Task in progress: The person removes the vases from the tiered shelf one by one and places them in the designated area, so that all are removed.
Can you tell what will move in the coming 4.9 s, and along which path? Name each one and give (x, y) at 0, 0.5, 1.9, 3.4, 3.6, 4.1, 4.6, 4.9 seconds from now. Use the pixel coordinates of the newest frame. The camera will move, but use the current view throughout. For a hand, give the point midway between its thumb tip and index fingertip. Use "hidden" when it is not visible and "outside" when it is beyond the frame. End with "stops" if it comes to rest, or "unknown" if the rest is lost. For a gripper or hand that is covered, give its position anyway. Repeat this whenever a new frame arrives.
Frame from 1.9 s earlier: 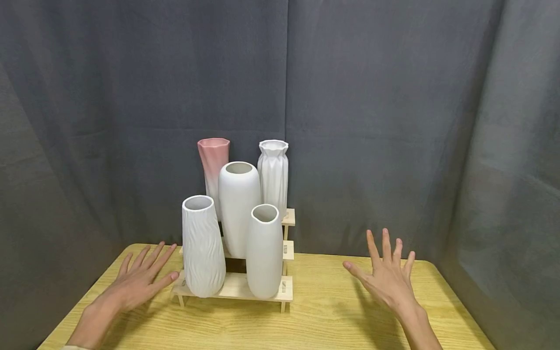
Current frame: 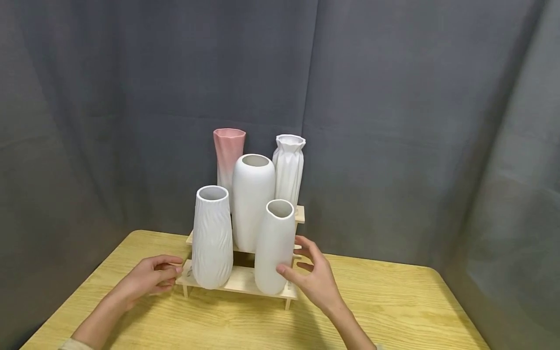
small smooth white vase: (275, 248) (275, 247) (276, 248) (283, 245) (283, 243) (288, 239) (298, 233) (306, 229)
right hand: (287, 246) (280, 252) (275, 256) (281, 254) (282, 253) (286, 250) (294, 245) (301, 243)

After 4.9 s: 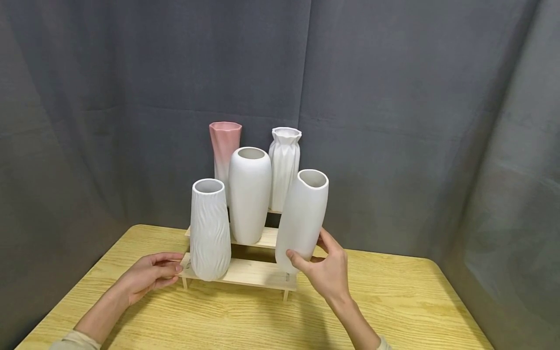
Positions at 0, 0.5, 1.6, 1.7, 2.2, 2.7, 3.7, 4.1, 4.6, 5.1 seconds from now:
small smooth white vase: (302, 222) (317, 217) (334, 214) (335, 215) (355, 217) (384, 222) (426, 240) stops
right hand: (297, 235) (310, 230) (331, 228) (333, 228) (350, 228) (375, 230) (414, 247) (416, 246) (437, 224) (417, 211)

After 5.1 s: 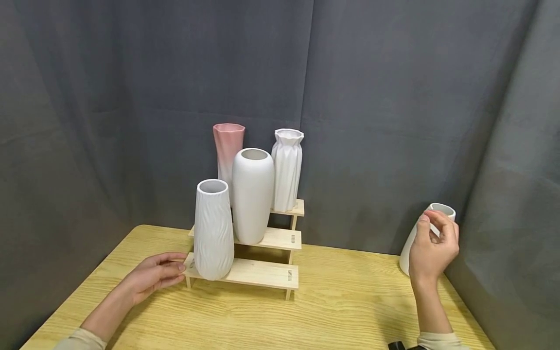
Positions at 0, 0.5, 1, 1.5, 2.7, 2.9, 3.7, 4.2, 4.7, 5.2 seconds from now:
right hand: (418, 211) (386, 209) (351, 217) (293, 227) (220, 239) (218, 240) (216, 240) (216, 242) (216, 241) (218, 236)

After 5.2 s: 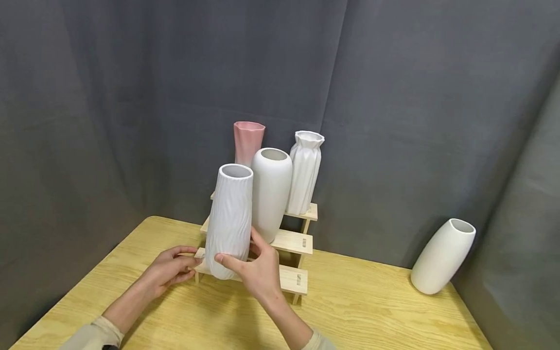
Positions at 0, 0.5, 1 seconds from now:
white vase with wavy texture: (229, 222) (242, 210) (263, 198)
right hand: (232, 235) (243, 227) (260, 221)

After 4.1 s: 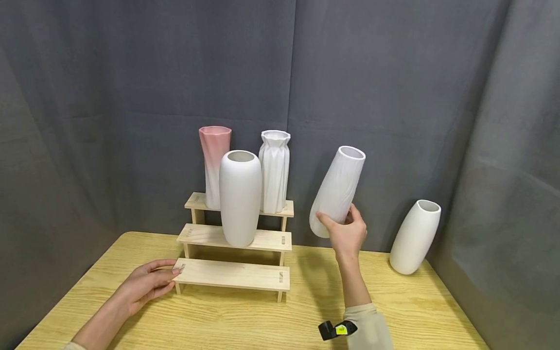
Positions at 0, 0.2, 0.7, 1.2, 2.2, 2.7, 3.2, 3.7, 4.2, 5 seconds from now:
white vase with wavy texture: (337, 192) (350, 198) (370, 218) (379, 224) (380, 229) stops
right hand: (329, 205) (340, 210) (361, 227) (370, 235) (374, 232) (382, 213) (353, 197) (304, 200) (271, 211) (255, 216)

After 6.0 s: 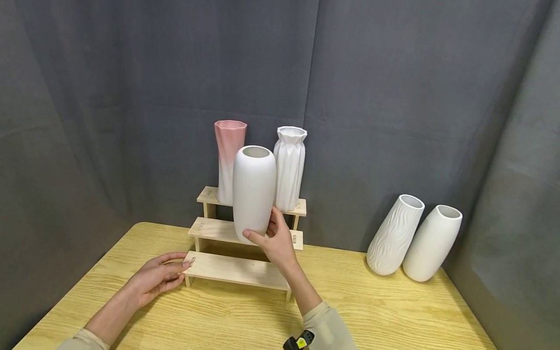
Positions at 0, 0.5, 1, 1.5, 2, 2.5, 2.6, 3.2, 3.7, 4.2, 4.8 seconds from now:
large smooth white vase: (254, 194) (254, 194) (254, 194) (255, 195) (255, 196) (256, 194) (259, 191) (282, 170) (304, 162) (331, 159) (350, 163)
right hand: (257, 214) (256, 215) (256, 215) (257, 215) (257, 215) (257, 215) (258, 213) (277, 200) (295, 194) (318, 190) (334, 190)

